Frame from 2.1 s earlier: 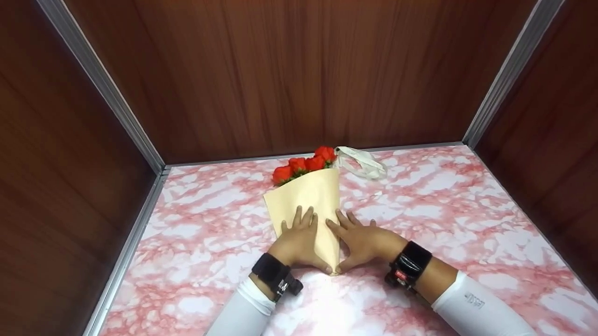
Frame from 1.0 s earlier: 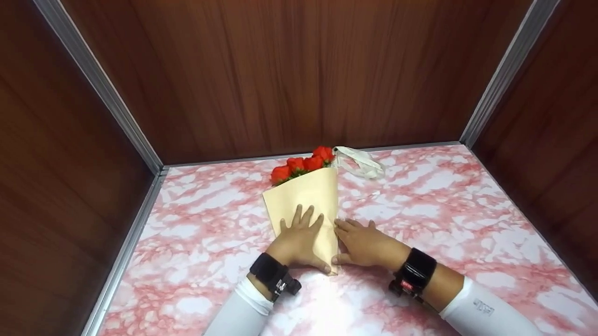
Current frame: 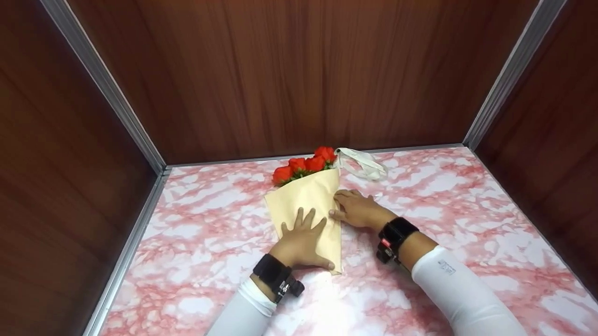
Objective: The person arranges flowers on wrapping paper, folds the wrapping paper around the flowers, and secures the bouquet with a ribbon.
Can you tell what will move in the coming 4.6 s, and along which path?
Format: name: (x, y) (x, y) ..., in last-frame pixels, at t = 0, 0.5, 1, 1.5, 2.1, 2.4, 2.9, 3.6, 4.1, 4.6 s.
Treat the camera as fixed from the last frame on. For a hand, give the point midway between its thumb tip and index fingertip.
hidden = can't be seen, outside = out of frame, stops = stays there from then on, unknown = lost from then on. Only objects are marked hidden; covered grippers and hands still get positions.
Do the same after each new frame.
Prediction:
bouquet of red roses wrapped in tan paper: (309, 202) (309, 202) (310, 205) (312, 209) (318, 216) (327, 221) (354, 225) (363, 225) (397, 220) (428, 210)
cream ribbon: (364, 164) (364, 164) (364, 164) (364, 164) (364, 164) (364, 164) (381, 161) (387, 159) (396, 155) (401, 155)
right hand: (336, 202) (336, 192) (334, 205) (331, 219) (335, 229) (347, 236) (375, 240) (387, 239) (420, 235) (454, 223)

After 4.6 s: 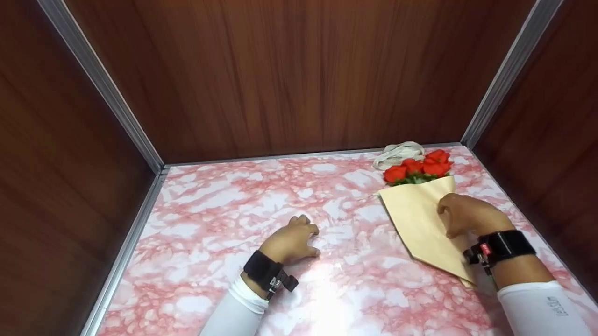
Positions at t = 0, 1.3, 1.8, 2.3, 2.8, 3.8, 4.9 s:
bouquet of red roses wrapped in tan paper: (425, 209) (439, 192) stops
cream ribbon: (399, 154) (398, 153) (398, 153) (398, 153) (391, 155) (344, 191) (328, 216)
left hand: (324, 242) (324, 242) (324, 241) (324, 241) (325, 242) (294, 223) (282, 234)
right hand: (452, 221) (449, 193) (401, 173) (375, 167) (369, 176) (322, 222) (346, 213)

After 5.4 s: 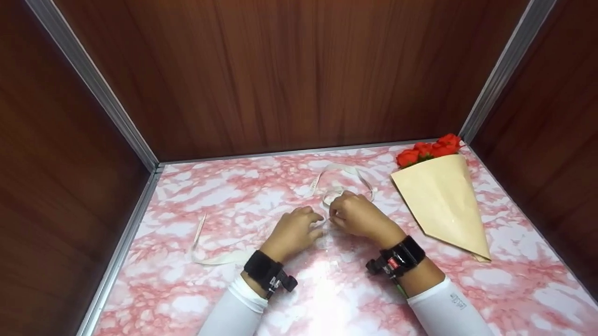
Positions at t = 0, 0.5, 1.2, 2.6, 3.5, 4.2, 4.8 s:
cream ribbon: (327, 217) (305, 201) (307, 181) (310, 212) (304, 226) (305, 222) (304, 220)
left hand: (327, 223) (273, 195) (217, 183) (237, 224) (241, 227) (255, 231) (245, 216)
right hand: (338, 215) (348, 205) (382, 177) (411, 207) (365, 215) (369, 213) (372, 211)

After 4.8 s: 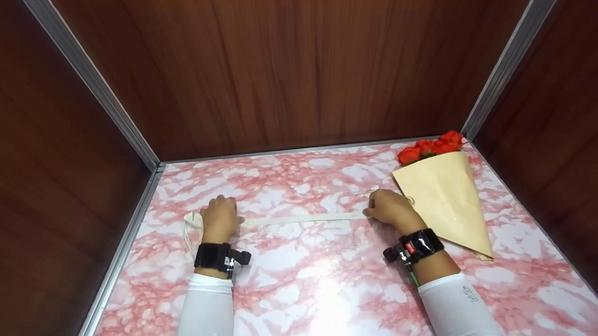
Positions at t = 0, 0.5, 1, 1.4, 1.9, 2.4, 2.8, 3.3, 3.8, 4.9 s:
bouquet of red roses wrapped in tan paper: (441, 187) (441, 187) (441, 187) (441, 187) (441, 187) (439, 185) (436, 183) (434, 180) (433, 178) (423, 127)
left hand: (245, 215) (249, 218) (249, 218) (249, 218) (249, 218) (251, 218) (250, 218) (251, 218) (252, 218) (290, 195)
right hand: (373, 209) (378, 201) (438, 176) (480, 197) (474, 213) (463, 211) (465, 201) (460, 198) (461, 194) (444, 146)

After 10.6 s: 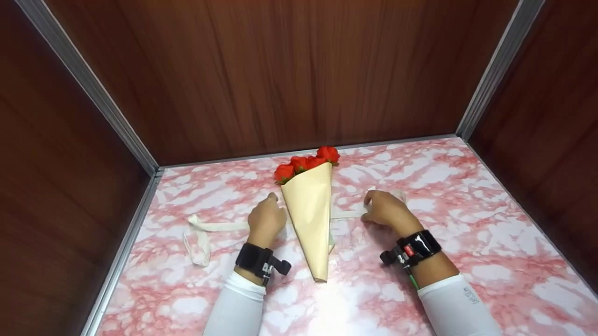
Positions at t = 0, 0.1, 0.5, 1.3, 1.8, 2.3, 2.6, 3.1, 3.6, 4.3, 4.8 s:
cream ribbon: (336, 215) (336, 215) (337, 214) (335, 207) (336, 205) (337, 210) (336, 202) (336, 202) (337, 201) (320, 187) (308, 187)
left hand: (285, 201) (282, 207) (282, 216) (285, 199) (275, 194) (284, 212) (275, 202) (275, 183) (277, 186) (301, 172) (305, 169)
right hand: (367, 209) (371, 208) (374, 212) (363, 188) (366, 180) (367, 181) (370, 180) (374, 172) (363, 173) (329, 181) (313, 187)

